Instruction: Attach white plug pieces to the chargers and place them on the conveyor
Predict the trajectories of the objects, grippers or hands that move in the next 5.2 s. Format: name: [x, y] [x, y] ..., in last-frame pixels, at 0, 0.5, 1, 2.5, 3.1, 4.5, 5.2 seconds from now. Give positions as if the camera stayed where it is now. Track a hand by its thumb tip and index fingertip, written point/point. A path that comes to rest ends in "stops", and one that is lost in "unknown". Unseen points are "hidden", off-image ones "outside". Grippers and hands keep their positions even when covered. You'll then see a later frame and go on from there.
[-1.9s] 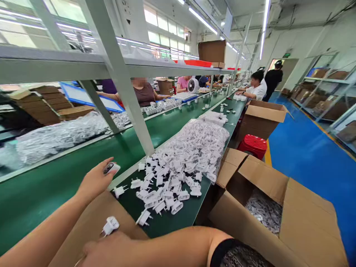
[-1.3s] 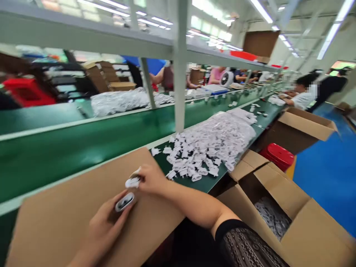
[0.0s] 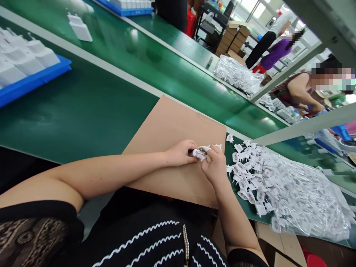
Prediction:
white charger body: [193, 153] [210, 165] [217, 166] [236, 166] [218, 116] [219, 104] [219, 104]
white two-pin plug piece: [197, 153] [234, 166] [232, 170] [241, 161] [217, 109] [213, 95] [213, 95]
white two-pin plug piece: hidden hidden hidden hidden hidden [227, 150] [205, 148]
left hand: [199, 160]/[199, 158] [200, 161]/[203, 152] [202, 160]/[201, 155] [201, 141]/[199, 147] [200, 107]/[195, 101] [197, 144]/[197, 131] [196, 144]/[196, 130]
right hand: [205, 158]/[199, 154] [211, 149]/[215, 139] [202, 154]/[202, 148] [218, 148]/[215, 150] [209, 153]/[209, 145] [227, 153]/[229, 148] [206, 151]/[206, 150]

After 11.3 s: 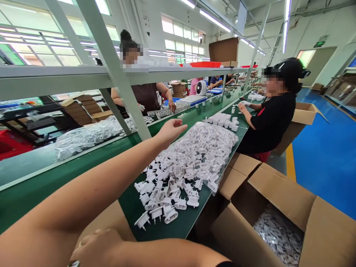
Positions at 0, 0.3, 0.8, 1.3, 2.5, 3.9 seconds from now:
white charger body: hidden hidden [73, 192] [40, 251] outside outside
white two-pin plug piece: hidden [77, 266] [79, 258] [77, 229] outside outside
left hand: [190, 126]/[184, 122] [140, 138]/[140, 138] [86, 170]/[64, 175] [48, 255]/[57, 238] outside outside/[59, 265]
right hand: outside outside/[74, 260] [88, 255]/[78, 259] [61, 237]/[77, 225] outside outside/[67, 261]

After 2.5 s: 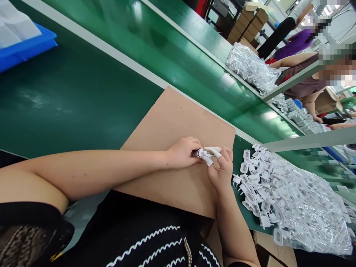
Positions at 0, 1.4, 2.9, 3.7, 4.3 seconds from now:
white charger body: [196, 154] [202, 149] [202, 161] [193, 149] [192, 156]
white two-pin plug piece: [201, 154] [206, 151] [204, 149] [192, 140] [198, 157]
left hand: [204, 160]/[201, 158] [203, 158]/[205, 146] [209, 160]/[207, 148] [195, 151]/[194, 142] [201, 164]/[201, 158]
right hand: [210, 157]/[205, 150] [209, 156]/[211, 152] [204, 163]/[207, 151] [213, 151]/[218, 142] [205, 160]/[202, 151]

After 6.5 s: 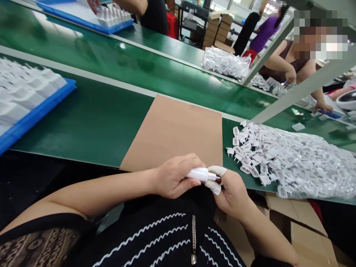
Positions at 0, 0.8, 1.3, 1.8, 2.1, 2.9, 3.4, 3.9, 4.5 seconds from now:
white charger body: [196, 174] [199, 166] [204, 96] [194, 87] [199, 88] [174, 75] stops
white two-pin plug piece: [210, 176] [215, 173] [206, 88] [196, 83] [200, 82] [173, 69] stops
white two-pin plug piece: hidden hidden hidden hidden hidden hidden [233, 138] [204, 141] [201, 142]
left hand: [199, 185]/[209, 172] [201, 160]/[207, 146] [201, 103]/[195, 97] [189, 97]/[187, 87] [190, 104]/[186, 84] [197, 134]/[197, 126] [195, 134]/[195, 127] [196, 131]/[197, 126] [231, 113]/[231, 109]
right hand: [209, 180]/[205, 176] [201, 163]/[202, 160] [201, 133]/[200, 135] [199, 137]/[198, 137] [198, 138]/[198, 136] [243, 151]/[238, 147] [234, 140]/[231, 136] [200, 146]/[201, 139] [201, 144]/[201, 140]

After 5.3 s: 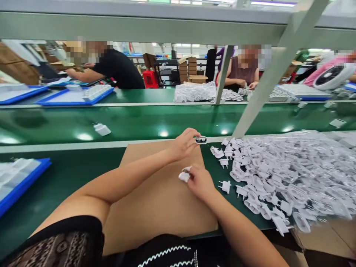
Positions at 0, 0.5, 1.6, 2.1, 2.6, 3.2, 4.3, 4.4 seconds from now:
white charger body: [201, 140] [147, 174] [164, 177] [163, 179] [158, 182] [163, 180] [160, 182] [160, 182]
white two-pin plug piece: [184, 177] [181, 169] [175, 174] [172, 171] [161, 180] [165, 175] [162, 179] [162, 179]
left hand: [199, 142]/[201, 136] [156, 179]/[156, 169] [168, 184]/[168, 176] [169, 183]/[170, 178] stops
right hand: [188, 177]/[184, 176] [178, 170]/[182, 166] [175, 170]/[176, 170] [175, 173]/[173, 164] [171, 177]/[160, 175] [168, 173]/[166, 169] [172, 177]/[161, 175] [172, 177]/[162, 176]

